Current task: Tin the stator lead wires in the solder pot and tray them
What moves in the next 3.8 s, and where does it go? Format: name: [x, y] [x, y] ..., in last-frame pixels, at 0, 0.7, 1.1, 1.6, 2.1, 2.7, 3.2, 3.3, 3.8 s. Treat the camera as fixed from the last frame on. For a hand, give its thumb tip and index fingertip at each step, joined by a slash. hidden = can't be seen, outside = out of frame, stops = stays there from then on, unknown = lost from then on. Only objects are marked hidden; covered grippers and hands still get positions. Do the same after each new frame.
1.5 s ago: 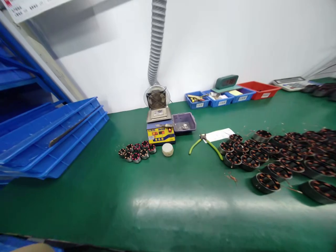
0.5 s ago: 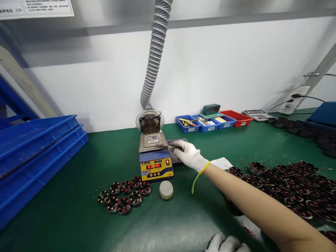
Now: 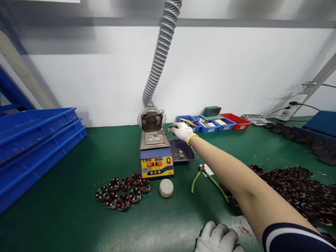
right hand: [154, 128]/[153, 127] [151, 133]/[150, 131] [151, 132]/[150, 131] [155, 132]/[152, 130] [151, 134]/[147, 131] [151, 134]/[147, 130] [153, 134]/[148, 131] [152, 134]/[148, 130] [156, 135]/[150, 132]

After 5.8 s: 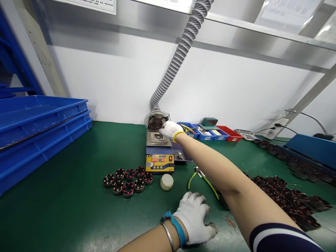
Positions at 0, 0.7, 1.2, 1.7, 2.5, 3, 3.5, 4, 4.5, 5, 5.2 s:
flat metal scraper: [161, 133] [163, 134] [165, 134] [167, 134] [169, 138] [165, 141] [163, 142] [163, 140] [164, 141] [164, 142] [167, 140]
right hand: [146, 129]/[147, 131] [149, 128]/[150, 130] [153, 130]/[155, 133] [153, 132]/[154, 133] [160, 138]/[157, 137] [154, 141]/[150, 141] [154, 144]/[151, 142] [149, 140]/[147, 139] [155, 142]/[152, 141] [152, 141]/[150, 141] [155, 138]/[154, 139]

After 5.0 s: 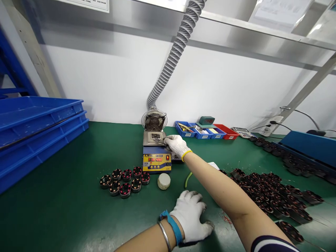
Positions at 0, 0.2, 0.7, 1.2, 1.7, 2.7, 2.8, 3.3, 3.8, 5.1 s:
flat metal scraper: [161, 141] [164, 139] [161, 135] [161, 140] [166, 140] [184, 152] [185, 154] [161, 149] [159, 151] [159, 151]
round white jar lid: [164, 180] [164, 180] [164, 180] [164, 180] [164, 180] [164, 180] [164, 180] [164, 180] [165, 178] [159, 185]
small round flux jar: [164, 185] [164, 185] [164, 185] [164, 185] [164, 185] [164, 185] [164, 185] [164, 185] [165, 183] [166, 174]
left hand: [198, 228]/[192, 208] [198, 228]/[192, 208] [198, 228]/[192, 207] [197, 227]/[191, 207] [197, 227]/[192, 207] [197, 226]/[191, 209] [197, 226]/[192, 209] [202, 233]/[192, 208] [170, 198]/[166, 192] [147, 188]/[135, 166]
right hand: [149, 140]/[147, 141] [152, 138]/[150, 139] [149, 134]/[149, 137] [149, 140]/[147, 139] [157, 139]/[153, 137] [172, 153]/[170, 150] [174, 154]/[171, 151] [156, 154]/[150, 144] [152, 182]/[150, 164] [149, 179]/[152, 160]

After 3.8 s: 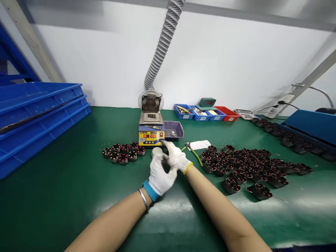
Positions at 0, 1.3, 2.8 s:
round white jar lid: [157, 151] [153, 158] [154, 159]
small round flux jar: [157, 155] [159, 149] [171, 154]
left hand: [157, 164]/[154, 159] [142, 160]/[132, 143] [136, 154]/[135, 146]
right hand: [146, 155]/[146, 141] [143, 152]/[147, 137] [152, 154]/[155, 135]

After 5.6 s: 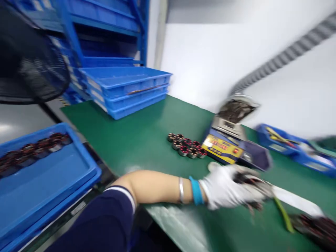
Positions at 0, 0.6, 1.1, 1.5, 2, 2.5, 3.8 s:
black copper-wound stator: [249, 185] [282, 226] [268, 222] [274, 222] [270, 216] [245, 191] hidden
left hand: [263, 202]/[249, 185] [261, 207]/[234, 187] [230, 163]/[216, 170] [241, 184]/[220, 185] [215, 170]/[206, 174] [215, 226]/[211, 223] [225, 231]/[214, 224]
right hand: [200, 169]/[207, 152] [238, 207]/[249, 184] [228, 200]/[245, 182] [235, 202]/[249, 185] [229, 196]/[245, 181] [214, 182]/[218, 167] [233, 144]/[226, 137]

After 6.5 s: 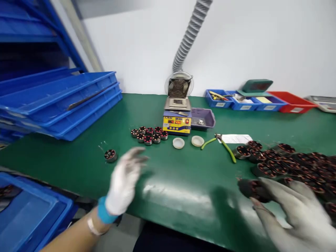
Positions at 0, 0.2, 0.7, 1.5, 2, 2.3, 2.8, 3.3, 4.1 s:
black copper-wound stator: [254, 190] [187, 169] [178, 165] [183, 163] [187, 174] [188, 172] [197, 162] [196, 163] [193, 159]
left hand: [125, 161]/[123, 147] [167, 147]/[182, 164] unknown
right hand: [238, 194]/[236, 170] [175, 174]/[170, 157] [174, 158]/[170, 158] [184, 164]/[180, 164] [202, 155]/[200, 159] [182, 175]/[175, 152] [183, 167]/[178, 149] [182, 168]/[179, 150] [180, 165]/[179, 152]

